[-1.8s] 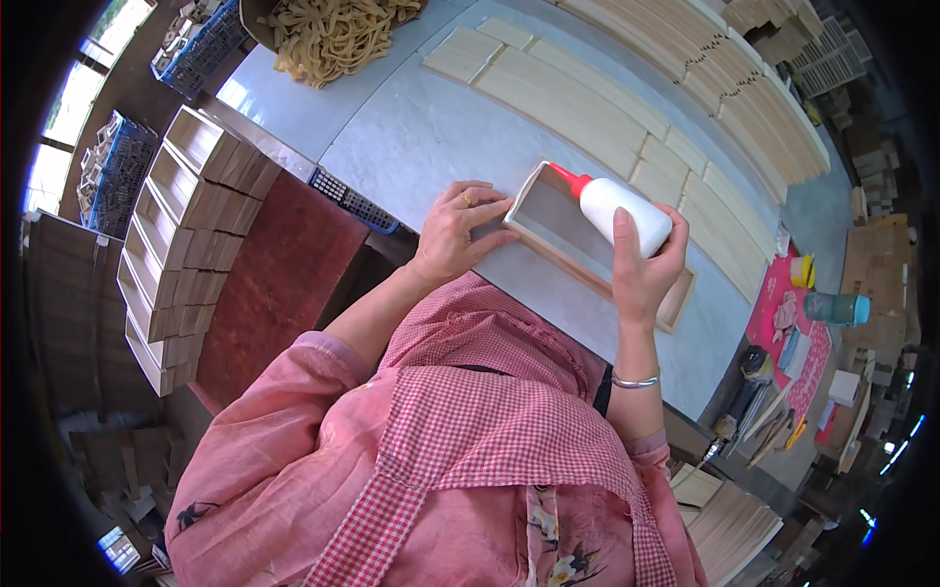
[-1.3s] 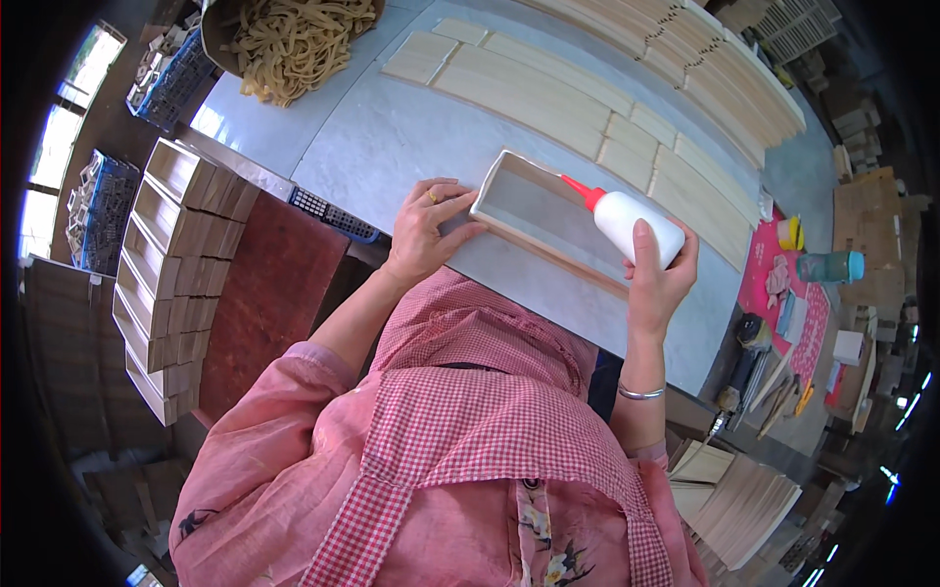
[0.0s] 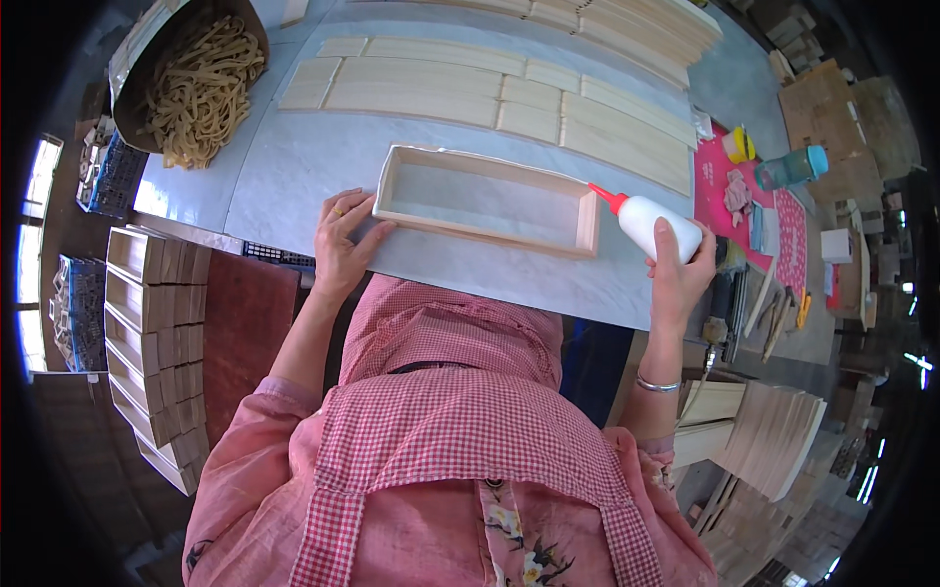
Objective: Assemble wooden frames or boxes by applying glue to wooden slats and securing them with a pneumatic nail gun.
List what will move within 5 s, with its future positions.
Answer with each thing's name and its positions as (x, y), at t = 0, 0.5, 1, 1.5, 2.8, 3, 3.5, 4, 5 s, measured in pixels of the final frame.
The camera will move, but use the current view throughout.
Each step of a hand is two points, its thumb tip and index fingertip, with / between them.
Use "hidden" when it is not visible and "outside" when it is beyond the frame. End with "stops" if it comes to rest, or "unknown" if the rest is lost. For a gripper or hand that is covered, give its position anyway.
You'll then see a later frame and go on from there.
white glue bottle with red nozzle: (655, 227) (664, 252) (643, 279) (467, 229) (658, 297) (664, 290) (719, 176) (709, 168) (709, 168)
right hand: (662, 222)/(682, 222) (673, 249)/(692, 245) (645, 280)/(663, 267) (468, 233)/(502, 204) (666, 297)/(686, 287) (671, 291)/(690, 284) (710, 179)/(727, 195) (518, 175)/(508, 128) (548, 237)/(546, 196)

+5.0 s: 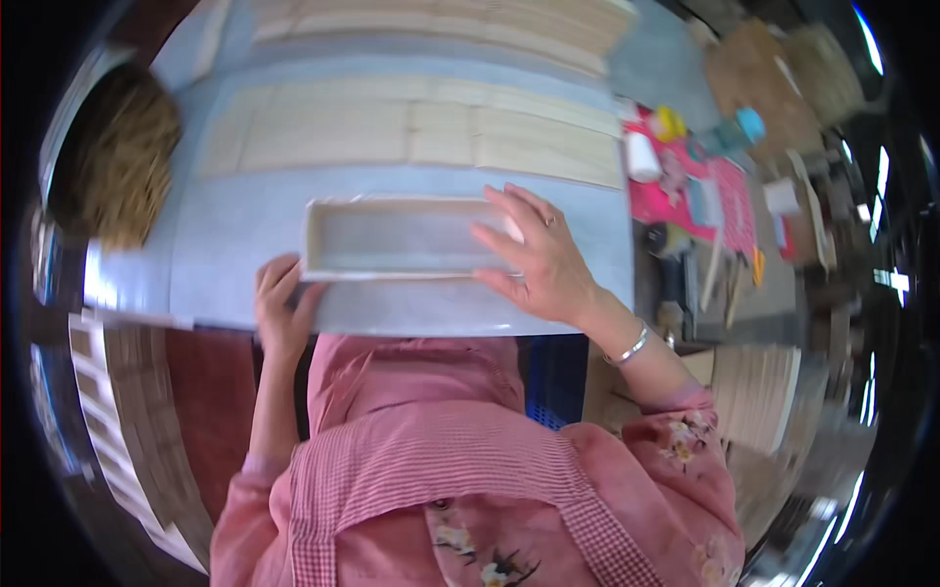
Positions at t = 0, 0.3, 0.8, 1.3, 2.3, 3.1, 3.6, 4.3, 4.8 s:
rectangular wooden box frame: (411, 238) (417, 235) (385, 235) (382, 218) (406, 226) (414, 273) (406, 274) (429, 273) (433, 277)
flat wooden base panel: hidden hidden hidden (687, 389) (729, 248) (417, 229) (416, 230) (435, 228) (439, 232)
left hand: (321, 286)/(315, 261) (315, 278)/(309, 254) (294, 278)/(286, 256) (281, 259)/(273, 236) (295, 279)/(282, 250) (324, 267)/(317, 257) (320, 268)/(314, 261) (313, 269)/(308, 263) (304, 274)/(300, 267)
right hand: (492, 267)/(485, 226) (680, 183)/(681, 177) (673, 175)/(672, 177) (705, 374)/(707, 388) (684, 325)/(729, 314) (519, 267)/(493, 182) (505, 266)/(484, 193) (558, 270)/(563, 263) (541, 280)/(543, 280)

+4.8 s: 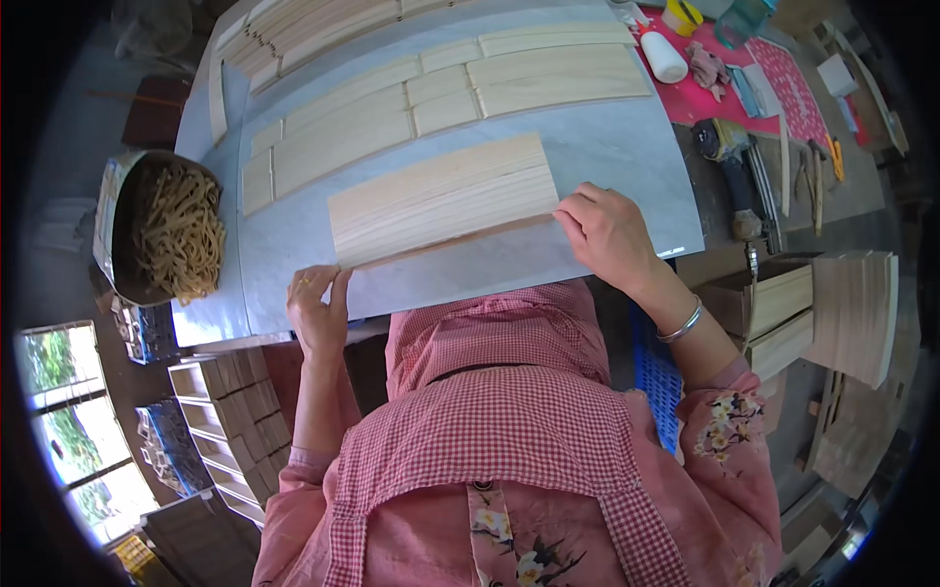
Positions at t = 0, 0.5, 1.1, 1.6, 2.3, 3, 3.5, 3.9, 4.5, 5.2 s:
flat wooden base panel: (444, 198) (450, 194) (419, 195) (413, 201) (417, 201) (417, 199) (415, 204) (429, 207) (437, 206) (443, 211)
yellow pneumatic nail gun: (730, 169) (730, 169) (730, 169) (730, 169) (730, 169) (730, 169) (730, 169) (740, 147) (662, 217) (650, 219)
left hand: (344, 277)/(339, 272) (336, 274)/(326, 268) (514, 229)/(493, 196) (515, 227)/(492, 203) (508, 226)/(484, 204) (517, 223)/(487, 201) (526, 218)/(495, 200) (544, 210)/(525, 180) (544, 206)/(533, 166) (545, 207)/(534, 167)
right hand: (569, 212)/(570, 212) (563, 204)/(570, 201) (531, 161)/(536, 158) (532, 161)/(535, 152) (534, 166)/(537, 154) (554, 221)/(557, 227) (692, 194)/(709, 164) (743, 181)/(755, 167) (652, 262)/(659, 251) (627, 262)/(639, 259)

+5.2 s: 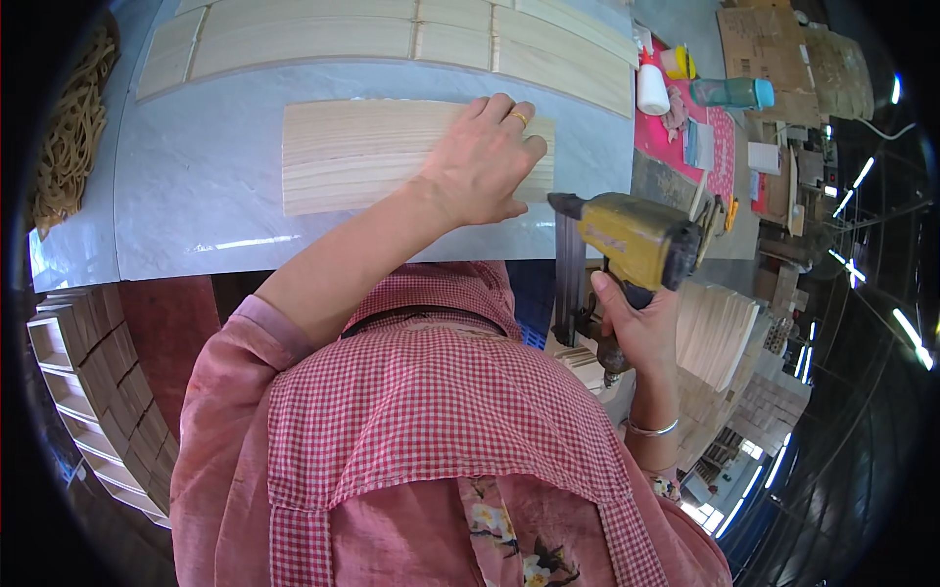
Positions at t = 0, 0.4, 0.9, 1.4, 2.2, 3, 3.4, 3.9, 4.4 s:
flat wooden base panel: (399, 151) (394, 153) (399, 155) (398, 158) (413, 155) (467, 140) (466, 141) (457, 138) (456, 136)
yellow pneumatic nail gun: (629, 245) (635, 214) (632, 208) (638, 155) (647, 162) (614, 215) (606, 209) (533, 228) (513, 225)
left hand: (516, 185)/(524, 145) (515, 190)/(520, 150) (517, 192)/(522, 149) (515, 197)/(520, 147) (462, 214)/(476, 109) (405, 175)/(404, 90) (410, 172)/(410, 88) (380, 191)/(390, 101) (385, 197)/(397, 101)
right hand: (600, 272)/(607, 271) (604, 249)/(613, 234) (601, 246)/(605, 244) (616, 194)/(622, 208) (620, 195)/(625, 205) (590, 255)/(596, 257) (586, 253)/(595, 250) (522, 275)/(528, 240) (496, 282)/(502, 238)

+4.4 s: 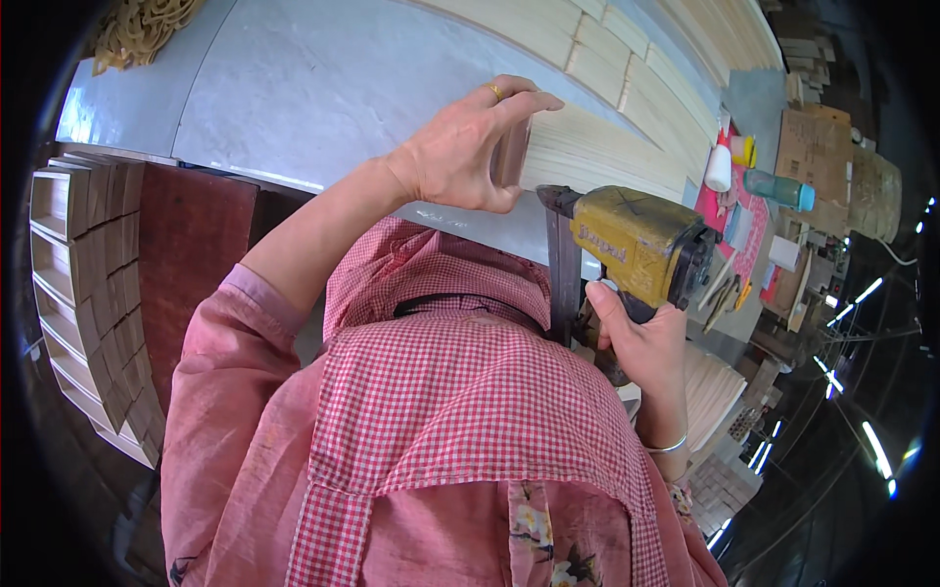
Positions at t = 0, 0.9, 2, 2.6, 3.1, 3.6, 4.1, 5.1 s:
rectangular wooden box frame: (511, 154) (514, 153) (511, 136) (511, 136) (515, 137) (518, 138) (516, 135) (345, 75)
flat wooden base panel: (602, 157) (597, 153) (572, 116) (572, 116) (588, 151) (621, 176) (623, 176) (350, 68)
yellow pneumatic nail gun: (632, 247) (638, 249) (641, 175) (656, 127) (721, 171) (718, 178) (717, 171) (696, 251)
left hand: (503, 183)/(555, 104) (504, 184)/(558, 99) (500, 185)/(493, 68) (472, 166)/(470, 85) (538, 191)/(551, 136) (582, 200)/(606, 156) (587, 197)/(601, 160) (283, 109)/(301, 102)
right hand: (596, 290)/(608, 255) (595, 297)/(614, 261) (615, 232)/(629, 210) (634, 181)/(645, 184) (689, 211)/(694, 216) (688, 216)/(691, 223) (689, 209)/(691, 217) (683, 273)/(704, 262)

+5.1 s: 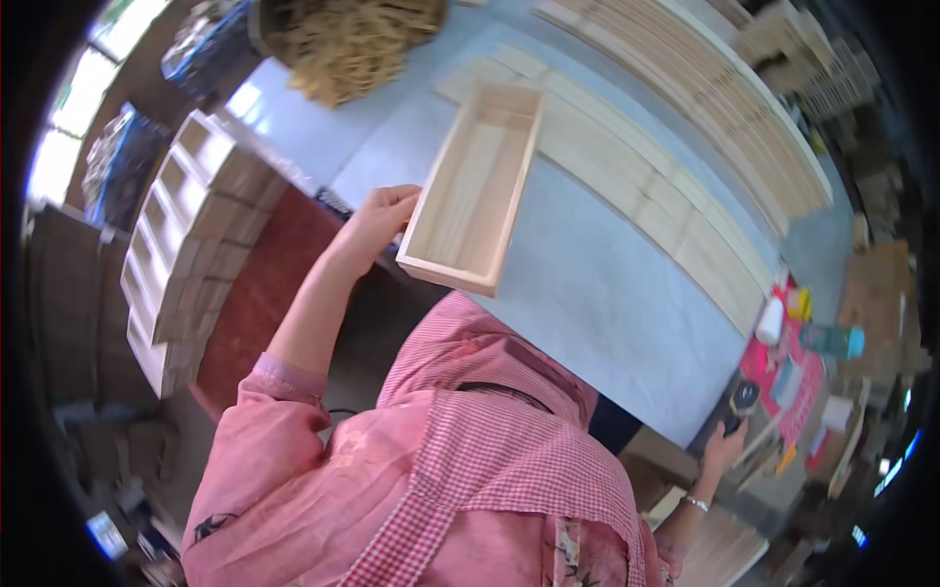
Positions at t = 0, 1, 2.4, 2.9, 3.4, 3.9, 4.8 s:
rectangular wooden box frame: (473, 188) (125, 233) hidden hidden hidden hidden hidden
flat wooden base panel: (477, 183) (121, 235) hidden hidden hidden hidden hidden
long grooved wooden strip: (624, 186) (624, 186) (624, 186) (633, 226) (635, 244) (632, 189) (566, 236)
left hand: (425, 194)/(437, 196) (180, 278)/(172, 264) (146, 381)/(136, 377) (239, 224)/(229, 200) (421, 91)/(455, 85) (425, 125)/(433, 122) (508, 183)/(501, 172)
right hand: (723, 428)/(747, 418) (738, 369)/(754, 366) (658, 289)/(681, 269) (694, 316)/(702, 287) (699, 320)/(704, 318) (685, 288)/(692, 283) (566, 287)/(584, 283)

